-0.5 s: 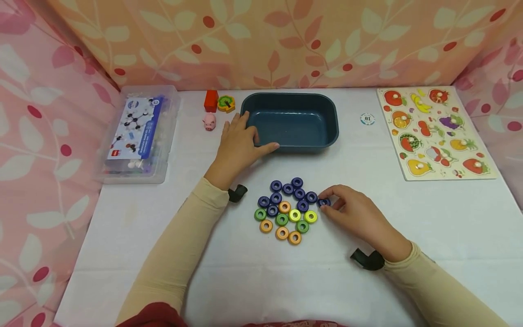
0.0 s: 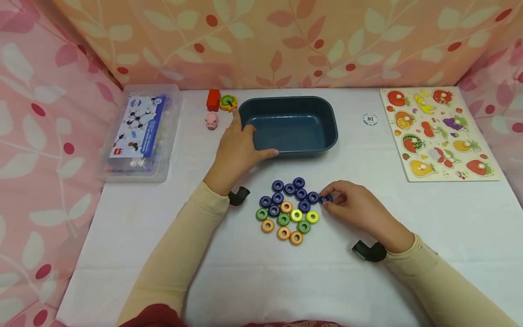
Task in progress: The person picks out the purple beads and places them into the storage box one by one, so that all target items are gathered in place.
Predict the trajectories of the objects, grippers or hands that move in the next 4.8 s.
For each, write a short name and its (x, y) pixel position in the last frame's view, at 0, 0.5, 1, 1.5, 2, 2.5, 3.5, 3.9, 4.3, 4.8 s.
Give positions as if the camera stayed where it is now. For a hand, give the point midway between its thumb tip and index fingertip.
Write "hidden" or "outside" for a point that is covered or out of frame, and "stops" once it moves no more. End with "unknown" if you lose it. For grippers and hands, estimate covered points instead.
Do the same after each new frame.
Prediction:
purple ring bead: (325, 198) (311, 143) (272, 118) (262, 124) stops
purple ring bead: (299, 183) (299, 183) (299, 183) (299, 183) (299, 183) (295, 176) (221, 141) stops
purple ring bead: (289, 189) (289, 189) (289, 189) (289, 189) (289, 189) (289, 189) (286, 188) (288, 185) (293, 130) (284, 123)
left hand: (264, 144) (260, 133) stops
right hand: (324, 203) (311, 146) (278, 112) (285, 114) (296, 172) (293, 172) (283, 191) (285, 187) (290, 128) (285, 118)

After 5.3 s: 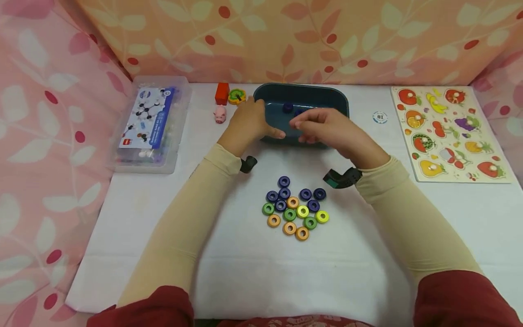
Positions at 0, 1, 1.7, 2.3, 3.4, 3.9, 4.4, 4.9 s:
dark teal storage box: (301, 113) (303, 110) (303, 110) (299, 121) (297, 126) stops
purple ring bead: hidden hidden (303, 161) (322, 124) (312, 120) stops
purple ring bead: (320, 193) (320, 193) (320, 193) (320, 193) (320, 193) (318, 192) (308, 128) (305, 129)
left hand: (272, 119) (274, 113) (275, 124) (271, 139) (265, 130) stops

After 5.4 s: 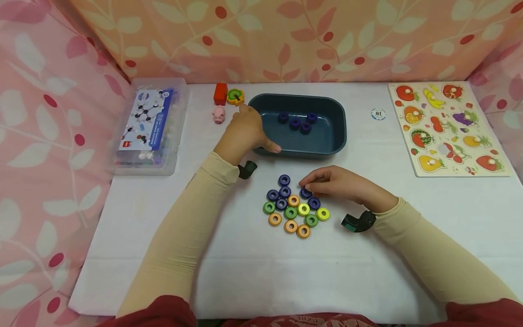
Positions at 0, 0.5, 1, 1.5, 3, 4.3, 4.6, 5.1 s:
purple ring bead: (306, 192) (305, 191) (309, 186) (315, 124) (307, 129) stops
purple ring bead: (284, 180) (284, 180) (284, 180) (284, 180) (285, 180) (276, 129) stops
right hand: (304, 187) (302, 191) (307, 181) (314, 122) (284, 175) (288, 153) (282, 191) (285, 188)

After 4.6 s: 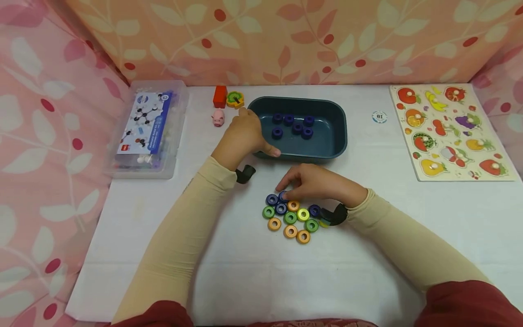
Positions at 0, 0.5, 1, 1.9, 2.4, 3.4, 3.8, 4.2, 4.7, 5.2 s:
purple ring bead: (284, 196) (290, 191) (291, 139) (285, 136) stops
purple ring bead: (314, 211) (314, 211) (314, 211) (314, 211) (314, 211) (299, 139) stops
purple ring bead: (271, 200) (271, 200) (271, 200) (271, 200) (271, 200) (271, 200) (271, 200) (271, 200) (284, 176) (290, 124)
right hand: (281, 195) (285, 192) (288, 136) (308, 193) (307, 208) (293, 131) (288, 163) (264, 197) (278, 169) (289, 115)

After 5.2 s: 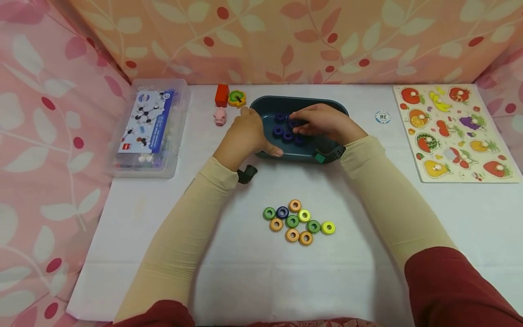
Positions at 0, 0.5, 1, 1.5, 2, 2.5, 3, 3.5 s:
purple ring bead: (282, 213) (282, 213) (282, 213) (279, 202) (277, 202) (276, 194) (308, 139) (310, 136)
right hand: (292, 115) (299, 120) (277, 203) (273, 200) (273, 199) (271, 191) (302, 135) (305, 129)

